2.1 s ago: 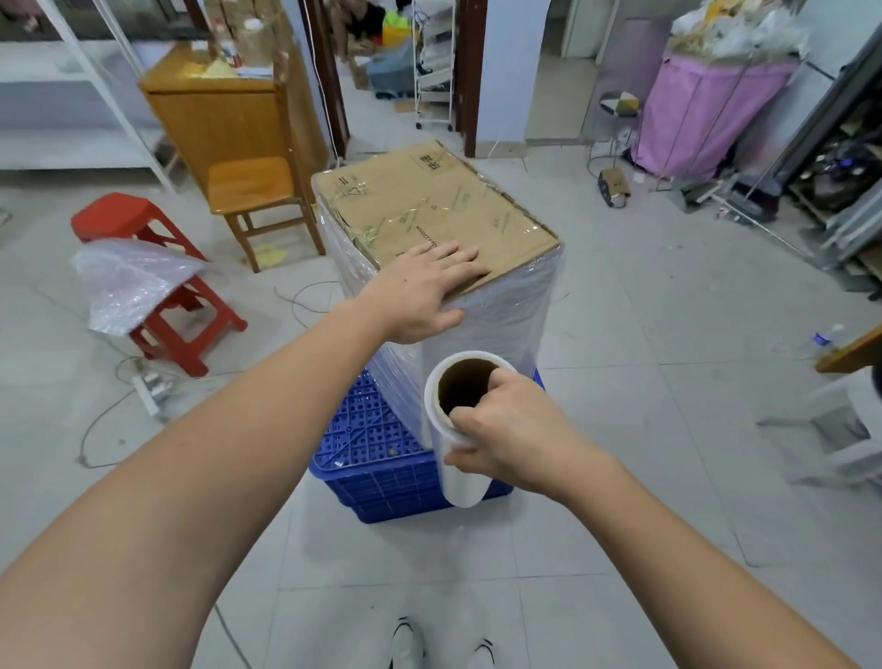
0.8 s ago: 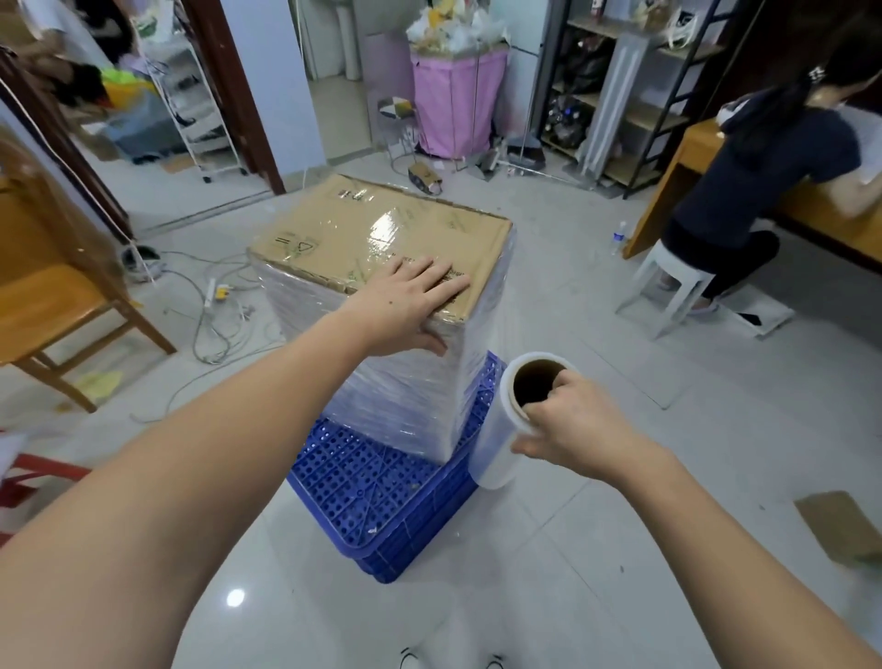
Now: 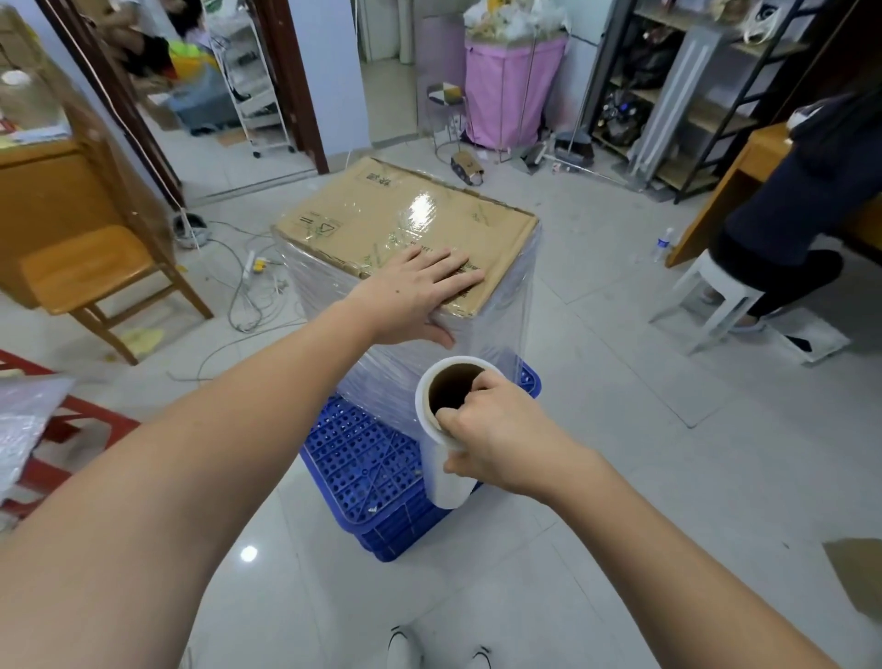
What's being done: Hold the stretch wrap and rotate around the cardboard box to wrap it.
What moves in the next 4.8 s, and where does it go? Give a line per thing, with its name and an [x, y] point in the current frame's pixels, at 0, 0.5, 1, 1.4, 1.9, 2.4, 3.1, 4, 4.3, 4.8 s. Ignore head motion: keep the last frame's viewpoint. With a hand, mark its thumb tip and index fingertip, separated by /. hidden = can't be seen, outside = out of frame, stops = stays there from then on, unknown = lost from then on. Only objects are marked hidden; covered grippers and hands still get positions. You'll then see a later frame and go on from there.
roll of clear stretch wrap: [452, 430] [452, 429] [418, 415] [416, 420] [320, 423] [309, 426] [312, 407] [222, 377] [222, 372] [232, 365]
left hand: [456, 344]/[477, 268] [451, 345]/[474, 268] [405, 330]/[451, 258] [416, 322]/[454, 257] [413, 322]/[451, 256] [415, 324]/[452, 257] [332, 296]/[393, 249] [359, 291]/[403, 241] [352, 290]/[396, 240] [341, 295]/[392, 242]
right hand: [447, 450]/[463, 436] [392, 412]/[455, 413] [392, 399]/[416, 413] [398, 379]/[437, 412] [294, 448]/[319, 446] [269, 404]/[316, 405] [328, 352]/[344, 410] [204, 371]/[224, 390] [219, 360]/[227, 354] [252, 321]/[257, 355]

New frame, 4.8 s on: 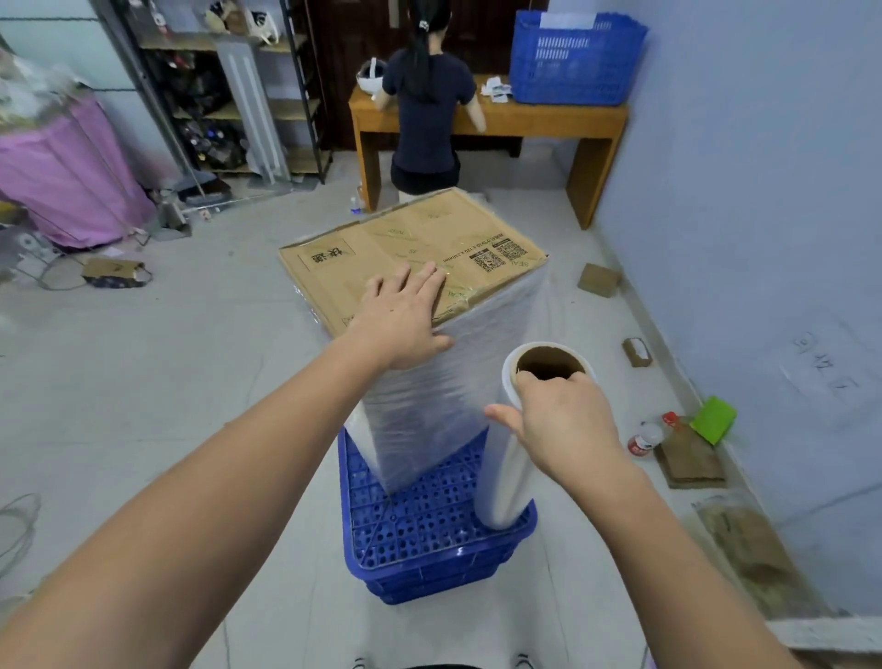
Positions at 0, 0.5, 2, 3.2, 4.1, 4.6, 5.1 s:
roll of clear stretch wrap: [524, 433] [490, 444] [412, 483] [266, 472] [254, 462] [248, 434] [203, 424]
left hand: [457, 335]/[443, 265] [366, 410]/[421, 304] [374, 411]/[426, 312] [368, 404]/[424, 317] [357, 394]/[424, 321] [322, 342]/[384, 300] [323, 345]/[383, 303]
right hand: [482, 398]/[529, 402] [449, 414]/[515, 422] [383, 433]/[444, 456] [262, 479]/[284, 467] [282, 433]/[287, 445] [266, 377]/[276, 447] [172, 444]/[177, 452]

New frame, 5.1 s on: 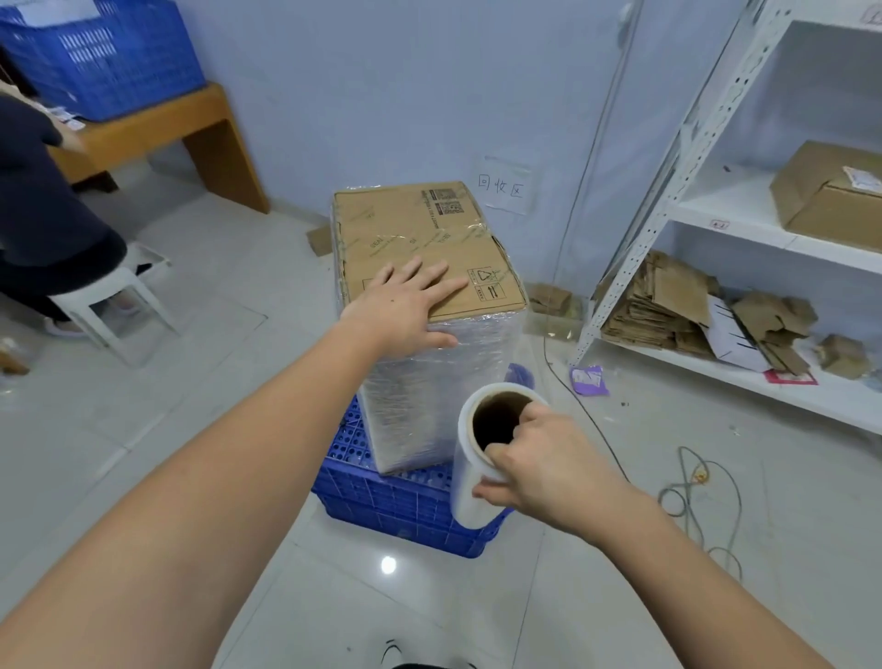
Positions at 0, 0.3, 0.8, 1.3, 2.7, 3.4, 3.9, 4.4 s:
roll of clear stretch wrap: [491, 455] [491, 465] [476, 455] [462, 433] [303, 455] [271, 401] [246, 391] [243, 397]
left hand: [460, 336]/[465, 270] [460, 336]/[464, 270] [451, 339]/[459, 272] [376, 363]/[426, 295] [384, 367]/[435, 298] [349, 355]/[416, 296] [335, 341]/[408, 291] [320, 348]/[392, 294]
right hand: [486, 500]/[518, 478] [479, 492]/[484, 468] [438, 446]/[477, 437] [441, 398]/[487, 428] [294, 474]/[312, 468] [269, 413]/[279, 418] [243, 406]/[256, 411] [236, 408]/[243, 411]

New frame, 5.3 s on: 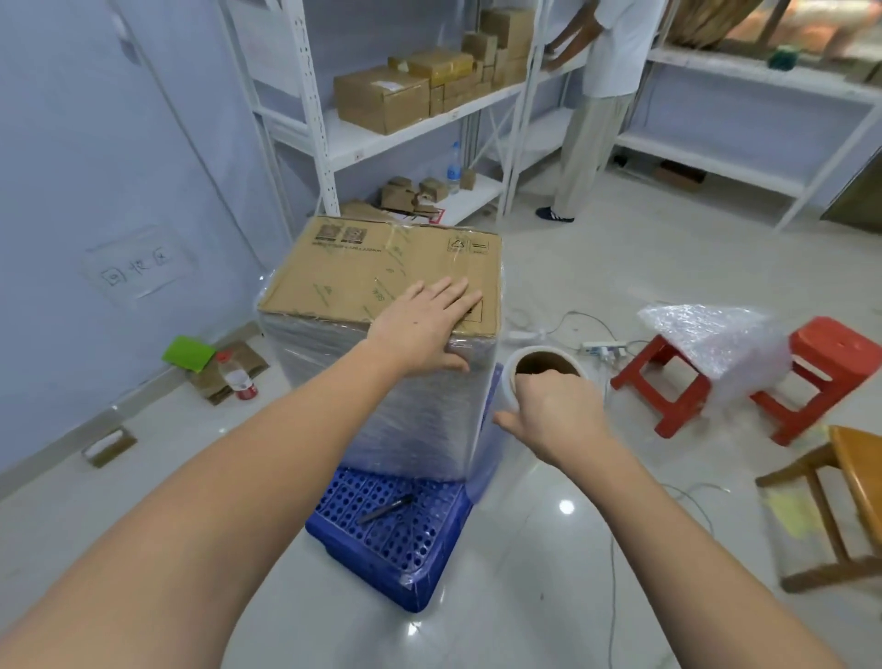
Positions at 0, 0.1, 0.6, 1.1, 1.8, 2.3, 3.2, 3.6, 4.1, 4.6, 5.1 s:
roll of clear stretch wrap: [521, 418] [513, 425] [470, 459] [476, 464] [402, 444] [337, 466] [299, 461] [286, 445] [293, 454] [221, 433] [199, 434]
left hand: [472, 364]/[477, 285] [471, 363]/[477, 284] [471, 364]/[475, 284] [470, 365]/[475, 284] [381, 324]/[404, 276] [383, 326]/[404, 276] [368, 341]/[396, 284] [277, 352]/[337, 304] [310, 325]/[347, 298] [305, 323]/[346, 299] [302, 320]/[344, 298]
right hand: [492, 404]/[530, 409] [495, 421]/[527, 423] [472, 480]/[467, 448] [456, 466]/[473, 446] [382, 432]/[413, 452] [337, 488]/[366, 483] [299, 455]/[305, 451] [261, 419]/[301, 458] [288, 460]/[299, 478] [210, 475]/[220, 460] [180, 410]/[209, 430]

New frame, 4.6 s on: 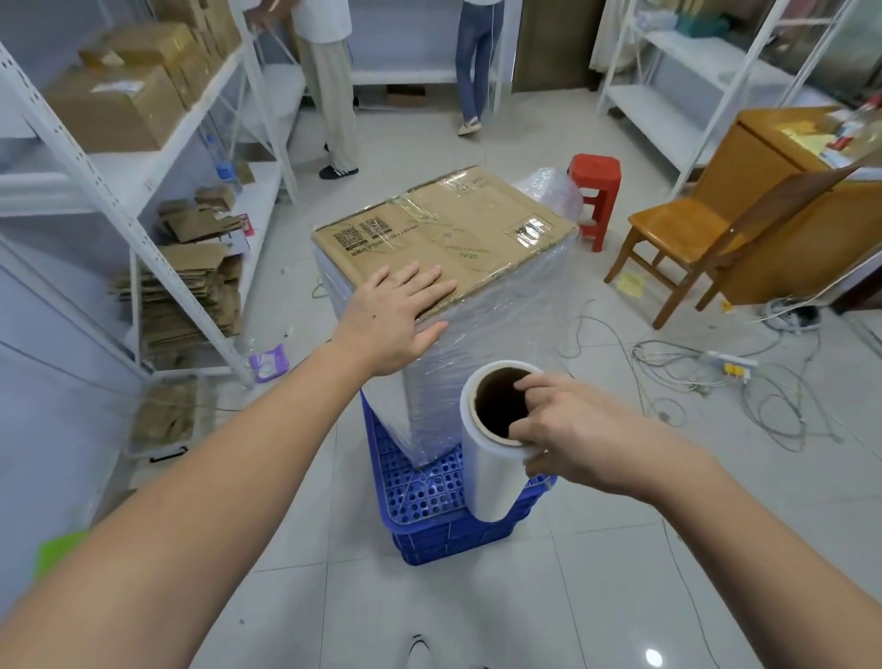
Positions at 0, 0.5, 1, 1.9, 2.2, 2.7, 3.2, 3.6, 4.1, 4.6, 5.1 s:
roll of clear stretch wrap: [499, 441] [515, 443] [490, 430] [350, 439] [345, 445] [318, 437] [299, 403] [281, 399] [198, 393] [206, 400] [207, 372]
left hand: [445, 318]/[448, 278] [446, 315]/[449, 278] [413, 372]/[448, 284] [413, 365]/[449, 281] [414, 365]/[448, 279] [405, 365]/[445, 275] [346, 303]/[409, 250] [361, 307]/[415, 255] [365, 319]/[416, 265] stops
right hand: [533, 472]/[534, 452] [463, 450]/[519, 433] [466, 390]/[518, 408] [379, 464]/[365, 451] [298, 466]/[342, 456] [264, 428]/[326, 418] [269, 430]/[281, 404] [265, 415]/[258, 417] [185, 429]/[177, 418] [182, 430]/[183, 428] [182, 397]/[186, 398]

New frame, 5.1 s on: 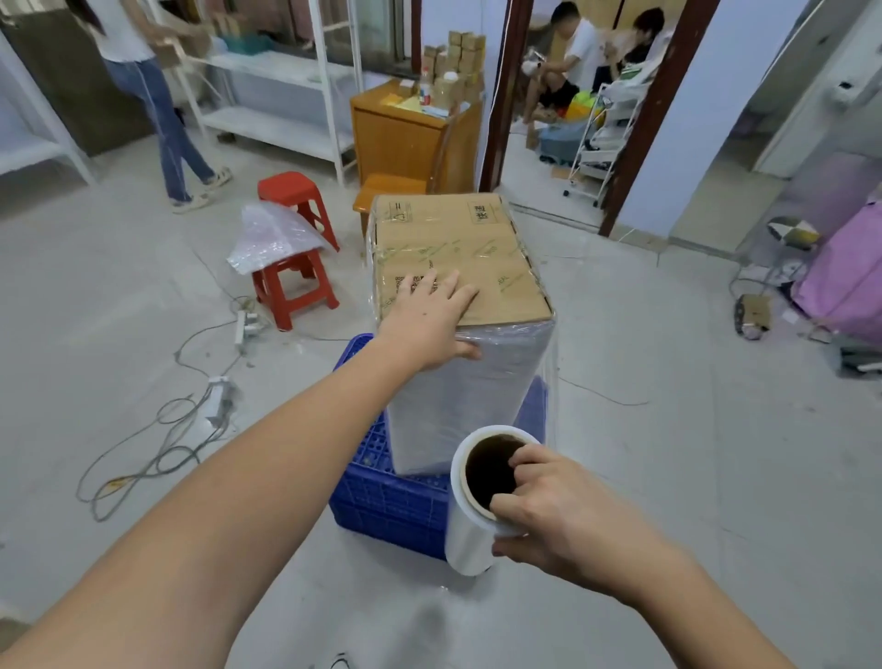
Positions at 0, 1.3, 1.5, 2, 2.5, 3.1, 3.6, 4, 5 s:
roll of clear stretch wrap: [485, 499] [405, 457] [399, 454] [382, 447] [389, 457] [313, 438] [283, 370] [275, 358] [282, 332]
left hand: [483, 353]/[472, 281] [461, 350]/[476, 284] [465, 353]/[470, 285] [385, 378]/[467, 312] [388, 370]/[457, 331] [393, 372]/[460, 332] [389, 369]/[456, 318] [379, 327]/[449, 300] [387, 319]/[461, 287]
right hand: [496, 543]/[518, 527] [351, 478]/[393, 464] [362, 493]/[377, 483] [363, 424]/[379, 437] [383, 428]/[399, 456] [277, 487]/[295, 475] [265, 371]/[290, 369] [259, 323]/[282, 368] [303, 312]/[283, 334]

